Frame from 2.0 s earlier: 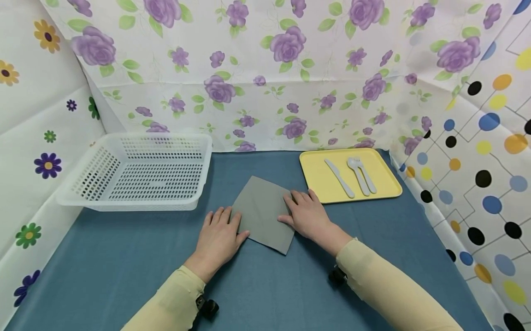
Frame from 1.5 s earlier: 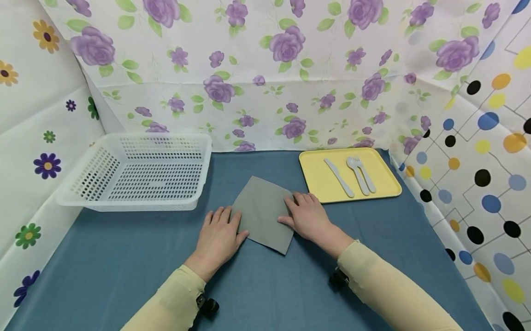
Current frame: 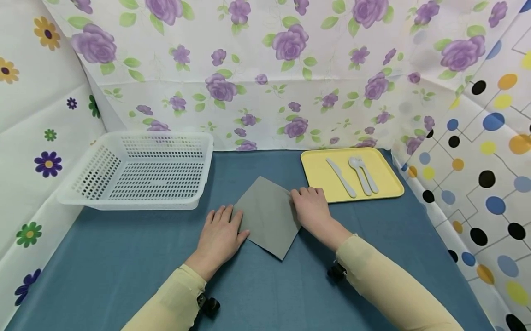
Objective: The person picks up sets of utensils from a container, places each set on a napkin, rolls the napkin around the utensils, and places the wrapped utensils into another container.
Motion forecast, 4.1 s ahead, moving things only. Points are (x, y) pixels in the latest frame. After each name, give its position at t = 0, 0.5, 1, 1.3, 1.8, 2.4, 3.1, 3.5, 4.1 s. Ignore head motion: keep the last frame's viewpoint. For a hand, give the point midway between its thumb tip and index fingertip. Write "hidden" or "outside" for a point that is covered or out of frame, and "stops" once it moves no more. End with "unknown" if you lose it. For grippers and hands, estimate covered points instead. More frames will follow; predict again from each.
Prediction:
right hand: (292, 200) (294, 205) (273, 219) (274, 222) (279, 223) (280, 222) (280, 217) (285, 206) (294, 199)

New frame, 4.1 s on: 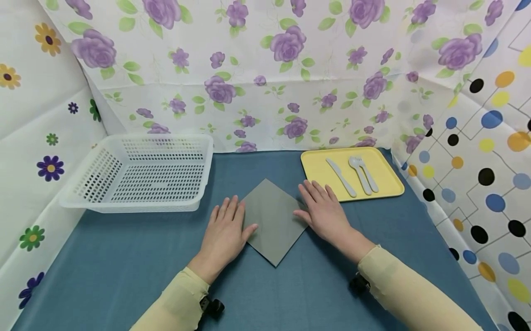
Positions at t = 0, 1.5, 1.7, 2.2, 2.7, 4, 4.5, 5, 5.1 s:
left hand: (247, 213) (247, 214) (247, 216) (247, 221) (245, 224) stops
right hand: (294, 199) (318, 180) (320, 179) (325, 177) (328, 179) (343, 183) stops

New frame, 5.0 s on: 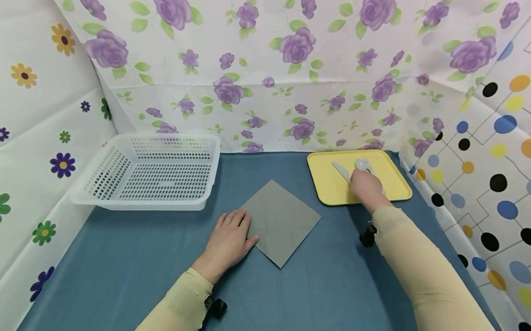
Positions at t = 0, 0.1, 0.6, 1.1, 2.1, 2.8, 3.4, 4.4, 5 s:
white plastic knife: (346, 176) (346, 176) (345, 177) (342, 175) (324, 181) (309, 187) (294, 193) (276, 200) (271, 199)
right hand: (348, 183) (347, 184) (345, 184) (341, 179) (323, 186) (307, 193) (293, 198) (274, 206) (269, 206)

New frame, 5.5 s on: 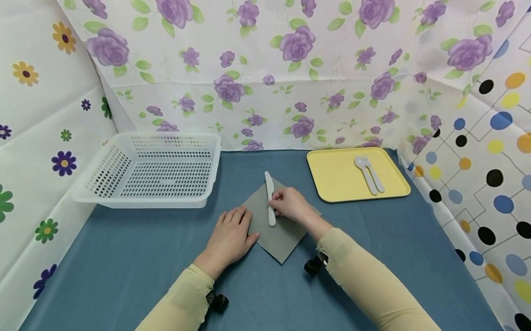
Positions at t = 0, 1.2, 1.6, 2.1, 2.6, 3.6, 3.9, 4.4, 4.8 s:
right hand: (267, 204) (266, 202) (263, 202) (262, 205) (261, 205) (269, 200) (275, 199) (287, 193) (298, 188)

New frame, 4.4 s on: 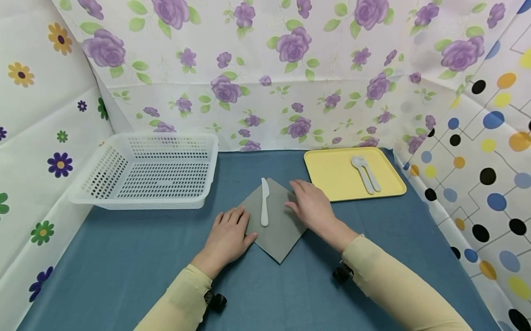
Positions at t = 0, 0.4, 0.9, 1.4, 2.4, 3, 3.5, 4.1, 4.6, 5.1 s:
white plastic spoon: (363, 176) (363, 176) (363, 176) (363, 176) (363, 176) (363, 176) (363, 176) (363, 176) (373, 165) (372, 166)
right hand: (284, 192) (295, 188) (311, 184) (324, 180) (343, 174) (346, 172) (348, 173) (352, 176) (357, 180) (358, 182)

